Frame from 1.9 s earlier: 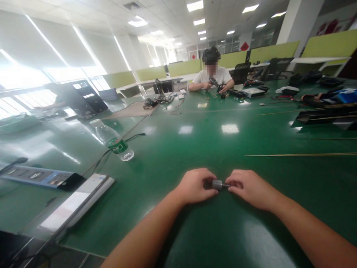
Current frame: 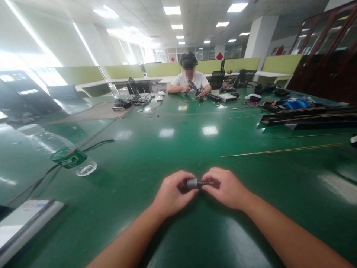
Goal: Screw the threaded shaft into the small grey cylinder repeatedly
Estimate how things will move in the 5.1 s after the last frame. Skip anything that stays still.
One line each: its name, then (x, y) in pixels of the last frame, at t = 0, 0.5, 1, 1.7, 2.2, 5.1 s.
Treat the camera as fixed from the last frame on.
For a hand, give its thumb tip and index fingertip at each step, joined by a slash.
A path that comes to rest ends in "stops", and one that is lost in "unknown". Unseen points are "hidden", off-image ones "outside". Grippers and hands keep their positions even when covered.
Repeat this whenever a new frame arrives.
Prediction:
grey cylinder with threaded shaft: (194, 183) (195, 185) (194, 181) (191, 178) (190, 176) hidden
left hand: (195, 190)/(195, 181) (196, 188)/(193, 185) (195, 184)/(193, 179) (191, 182)/(190, 174) (191, 182)/(189, 174) unknown
right hand: (205, 187)/(203, 185) (204, 187)/(203, 185) (204, 184)/(204, 181) (205, 181)/(206, 179) (206, 179)/(207, 177) (202, 177)/(200, 175)

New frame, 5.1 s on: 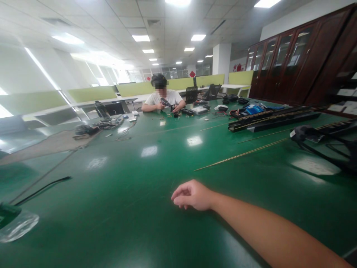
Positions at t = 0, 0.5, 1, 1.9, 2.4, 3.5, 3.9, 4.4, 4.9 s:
grey cylinder with threaded shaft: hidden hidden hidden (178, 190) (180, 193) (183, 197) (182, 198) (181, 197) (180, 195)
right hand: (172, 204)/(172, 202) (174, 203)/(174, 200) (185, 197)/(182, 189) (193, 197)/(185, 185) (188, 201)/(186, 179) (190, 200)/(185, 196) (190, 201)/(186, 197) (188, 199)/(187, 196) (188, 196)/(187, 195)

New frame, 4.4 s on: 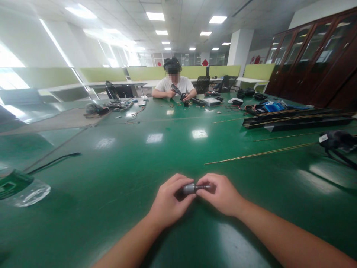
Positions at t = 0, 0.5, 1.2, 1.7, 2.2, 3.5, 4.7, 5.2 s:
grey cylinder with threaded shaft: (191, 188) (190, 187) (187, 183) (185, 183) (183, 181) hidden hidden hidden
left hand: (194, 193)/(195, 184) (191, 192)/(193, 181) (189, 188)/(190, 179) (187, 187)/(188, 178) (185, 185)/(184, 177) (171, 228)/(182, 215) unknown
right hand: (198, 192)/(197, 189) (198, 188)/(197, 187) (200, 186)/(199, 183) (201, 186)/(199, 182) (203, 181)/(201, 177) (196, 195)/(196, 195) (193, 209)/(190, 201) (193, 210)/(190, 202)

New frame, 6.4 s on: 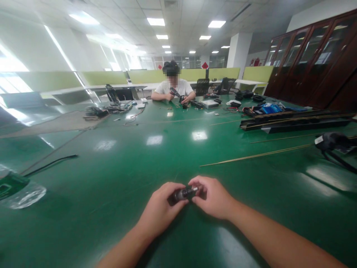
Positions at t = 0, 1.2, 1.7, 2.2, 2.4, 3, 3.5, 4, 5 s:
left hand: (185, 200)/(186, 191) (181, 193)/(181, 186) (181, 196)/(177, 189) (185, 199)/(183, 190) (185, 202)/(185, 191) (186, 204)/(186, 194) (186, 203)/(186, 194) (185, 202)/(185, 192) (181, 196)/(180, 187)
right hand: (195, 200)/(189, 188) (193, 200)/(189, 189) (193, 201)/(188, 192) (194, 200)/(189, 190) (193, 201)/(189, 189) (193, 201)/(187, 196) (193, 201)/(190, 197) (193, 200)/(191, 196) (196, 192)/(195, 190)

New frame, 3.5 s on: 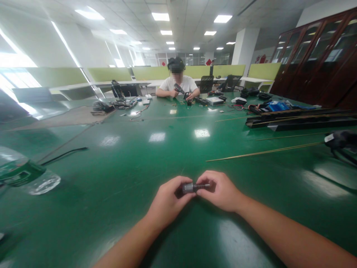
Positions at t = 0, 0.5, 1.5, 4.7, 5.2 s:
grey cylinder with threaded shaft: (190, 188) (190, 187) (186, 181) hidden hidden
left hand: (193, 193)/(193, 185) (192, 192)/(192, 183) (188, 186)/(187, 178) unknown
right hand: (200, 192)/(197, 188) (200, 191)/(198, 187) (202, 184)/(201, 182) (194, 203)/(194, 199) (194, 205)/(193, 201)

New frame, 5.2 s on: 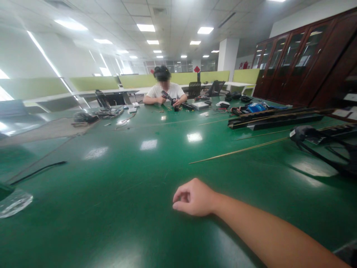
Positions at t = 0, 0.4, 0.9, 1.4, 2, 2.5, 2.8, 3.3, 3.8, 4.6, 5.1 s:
right hand: (174, 209)/(174, 205) (175, 204)/(174, 199) (183, 191)/(179, 186) (183, 193)/(179, 188) (183, 193)/(178, 188) (181, 195)/(177, 186) (180, 197)/(176, 189) (180, 197)/(176, 193) (180, 198)/(176, 194) stops

